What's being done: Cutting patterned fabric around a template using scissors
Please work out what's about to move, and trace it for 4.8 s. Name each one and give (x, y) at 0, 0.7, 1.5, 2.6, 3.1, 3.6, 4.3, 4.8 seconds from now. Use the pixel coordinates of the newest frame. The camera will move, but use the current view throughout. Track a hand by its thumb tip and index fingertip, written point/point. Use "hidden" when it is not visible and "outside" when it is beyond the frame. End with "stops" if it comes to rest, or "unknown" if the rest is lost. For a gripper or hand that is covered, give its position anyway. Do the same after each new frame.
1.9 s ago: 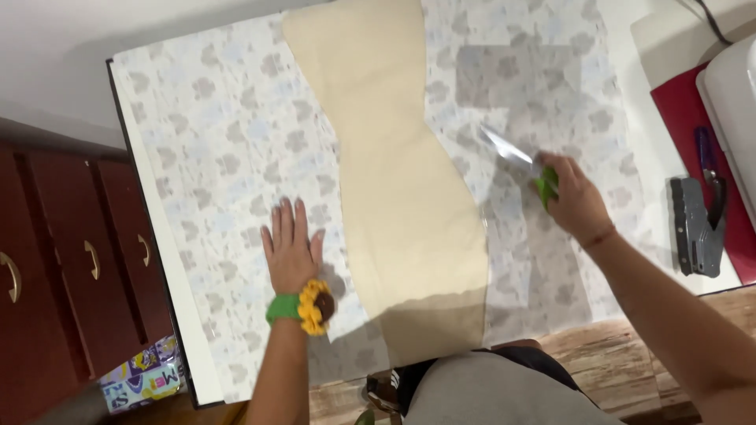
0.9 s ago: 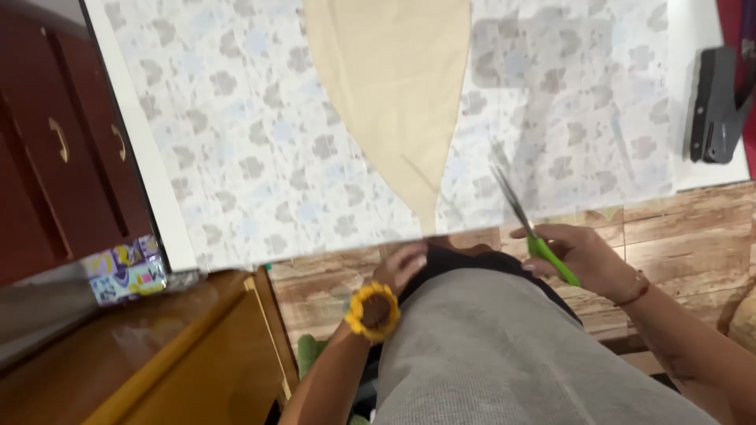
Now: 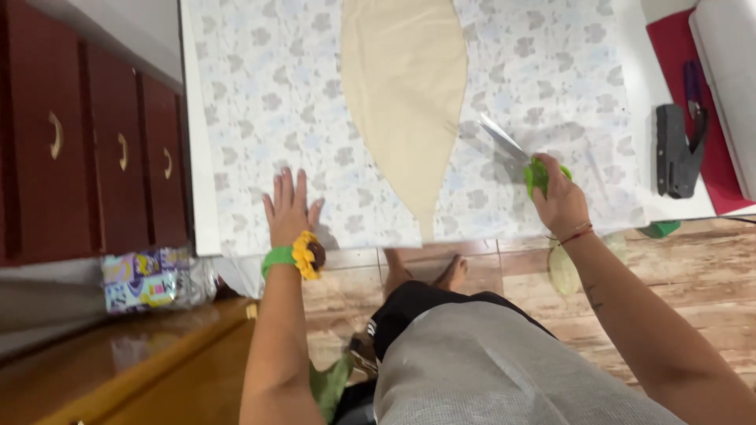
green-handled scissors: (527, 162) (535, 139) (506, 363) (510, 316) (500, 310) (502, 307) stops
white patterned fabric: (343, 130) (362, 166) (404, 224) (402, 241) (406, 245) stops
beige curved template: (405, 83) (408, 84) (419, 167) (424, 219) (426, 227) stops
left hand: (320, 201)/(302, 172) (323, 184)/(304, 155) (434, 305)/(442, 309) (445, 314)/(450, 315) stops
right hand: (533, 189)/(534, 157) (540, 168)/(548, 137) (518, 386)/(502, 378) (530, 331)/(506, 322) (527, 320)/(500, 308) (531, 317)/(503, 306) (530, 316)/(505, 302) (533, 314)/(504, 311)

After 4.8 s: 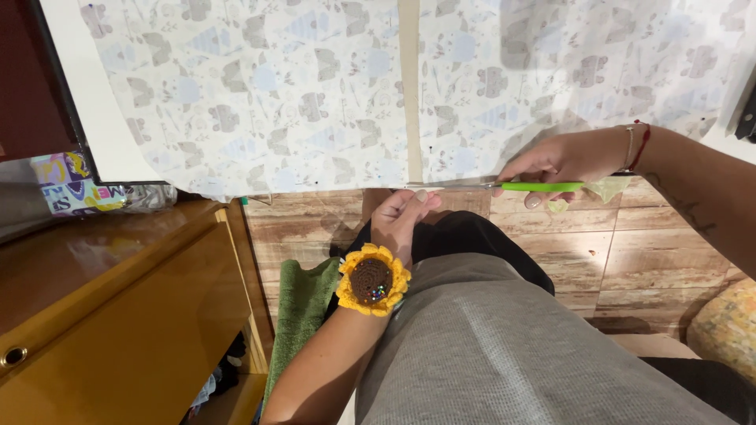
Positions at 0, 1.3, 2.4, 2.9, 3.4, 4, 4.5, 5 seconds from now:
green-handled scissors: (503, 185) (480, 235) (429, 216) (429, 223) (427, 201) (423, 198) (427, 172) (425, 148)
white patterned fabric: (380, 94) (383, 79) (375, 79) (370, 79) (368, 73) (369, 67) (362, 57) (359, 53)
beige curved template: (410, 65) (410, 43) (410, 29) (407, 15) outside outside outside outside
left hand: (425, 192)/(430, 198) (421, 194)/(422, 194) (425, 200)/(423, 200) (415, 179)/(421, 195) (413, 196)/(407, 204) (413, 196)/(400, 205) (416, 193)/(407, 207) (413, 200)/(395, 211)
right hand: (537, 196)/(500, 192) (485, 257)/(462, 238) (415, 238)/(412, 224) (414, 247)/(413, 231) (412, 224)/(411, 213) (408, 219)/(406, 204) (412, 195)/(412, 176) (406, 176)/(410, 161)

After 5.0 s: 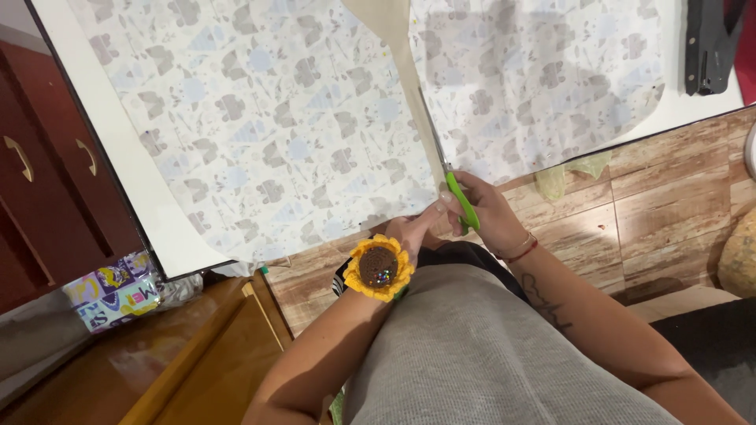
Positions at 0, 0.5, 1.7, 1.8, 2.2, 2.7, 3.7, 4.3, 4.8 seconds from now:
green-handled scissors: (448, 169) (446, 164) (433, 125) (429, 108) (423, 99) (419, 76) (408, 68) (407, 20) (410, 31)
white patterned fabric: (372, 112) (369, 109) (357, 100) (355, 97) (350, 99) (344, 84) (340, 57) (334, 44) (333, 45)
beige curved template: (387, 21) (388, 16) outside outside outside outside outside outside outside
left hand: (449, 214)/(432, 230) (453, 206)/(451, 226) (445, 209)/(444, 228) (443, 211)/(442, 233) (442, 210)/(443, 232) (432, 211)/(437, 236) (434, 205)/(438, 230) (428, 209)/(430, 235) (426, 208)/(427, 234)
right hand: (440, 194)/(436, 183) (435, 184)/(433, 175) (422, 139)/(423, 139) (418, 121)/(421, 122) (414, 104)/(414, 110) (402, 77)/(398, 86) (395, 77)/(392, 93) (392, 21)/(384, 41) (398, 45)/(395, 65)

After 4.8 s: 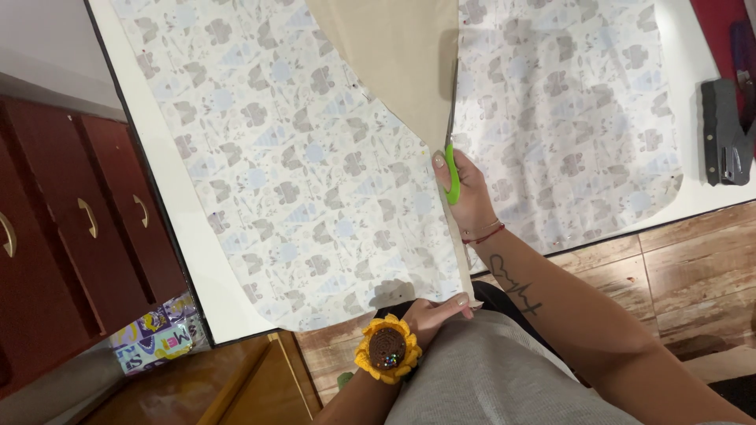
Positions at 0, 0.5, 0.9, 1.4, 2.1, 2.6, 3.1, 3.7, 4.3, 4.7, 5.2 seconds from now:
green-handled scissors: (450, 142) (455, 111) (454, 112) (458, 73) (460, 66) (464, 56) (526, 137) (623, 192) (683, 299) (737, 299) (615, 251)
white patterned fabric: (384, 153) (382, 151) (382, 150) (381, 144) (381, 144) (381, 144) (387, 137) (396, 151) (395, 246) (390, 237) (368, 197)
beige curved template: (396, 53) (393, 43) (390, 42) (391, 36) (391, 33) (391, 18) (391, 19) (389, 28) (420, 151) (426, 141) (427, 139)
left hand: (466, 297)/(467, 319) (466, 297)/(467, 321) (466, 296)/(469, 318) (464, 301)/(466, 319) (463, 297)/(464, 317) (465, 295)/(468, 317) (457, 319)/(458, 327) (281, 285)/(258, 316) (299, 414)/(297, 402) (308, 412)/(303, 409) (468, 270)/(466, 247)
right hand: (440, 154)/(436, 167) (442, 118)/(437, 134) (439, 123)/(452, 149) (442, 81)/(441, 98) (447, 67)/(453, 100) (448, 59)/(452, 83) (523, 161)/(511, 150) (627, 193)/(634, 181) (693, 312)/(703, 288) (727, 321)/(728, 293) (617, 259)/(621, 240)

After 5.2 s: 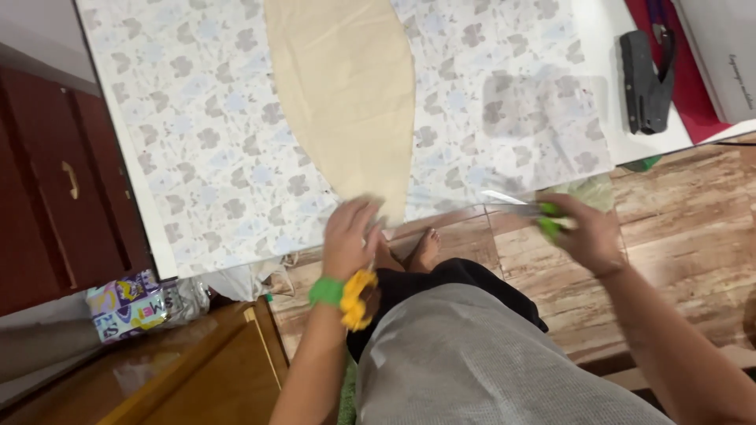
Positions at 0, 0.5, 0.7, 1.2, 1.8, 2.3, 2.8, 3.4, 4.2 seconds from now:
green-handled scissors: (534, 210) (463, 199) (441, 188) (411, 141) (411, 141) (411, 113) (415, 112) (414, 81) (413, 50)
white patterned fabric: (295, 153) (277, 132) (277, 132) (265, 110) (263, 104) (260, 99) (261, 99) (263, 102) (268, 103)
beige curved template: (345, 94) (342, 82) (342, 82) (336, 66) (336, 60) (335, 55) (338, 56) (334, 57) (341, 59)
left hand: (383, 223)/(382, 200) (399, 184)/(395, 177) (394, 188)/(386, 188) (393, 183)/(385, 184) (393, 184)/(384, 184) (391, 189)/(384, 188) (391, 188)/(383, 187) (391, 192)/(385, 191) (391, 195)/(389, 196)
right hand: (537, 218)/(539, 198) (468, 207)/(452, 213) (446, 195)/(430, 210) (404, 147)/(398, 155) (400, 152)/(398, 155) (401, 119)/(399, 128) (406, 123)/(405, 127) (406, 87)/(405, 100) (404, 52)/(404, 73)

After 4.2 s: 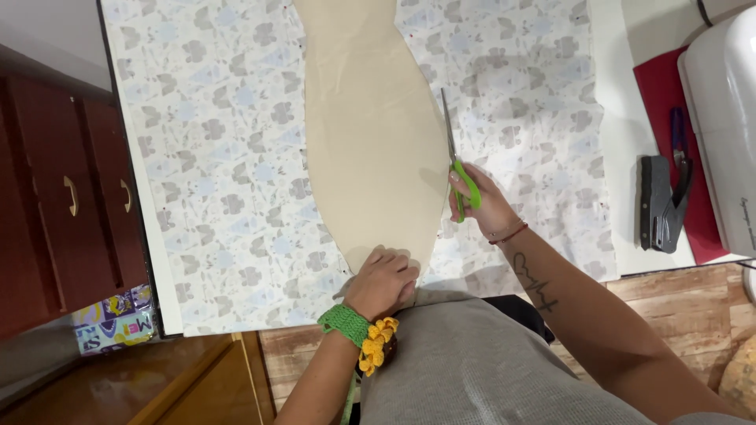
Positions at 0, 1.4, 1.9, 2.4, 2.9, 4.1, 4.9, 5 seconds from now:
green-handled scissors: (456, 163) (457, 137) (446, 110) (452, 110) (439, 84) (421, 57) (552, 128) (557, 138)
left hand: (411, 281)/(409, 281) (412, 279)/(408, 281) (414, 280)/(409, 282) (413, 281)/(410, 282) (414, 281)/(411, 281) (399, 285)/(409, 285) (304, 291)/(302, 292) (311, 299)/(297, 279)
right hand: (449, 168)/(442, 177) (450, 150)/(450, 155) (439, 117)/(439, 127) (443, 124)/(449, 133) (430, 92)/(433, 103) (412, 68)/(429, 86) (542, 156)/(534, 139) (542, 167)/(541, 144)

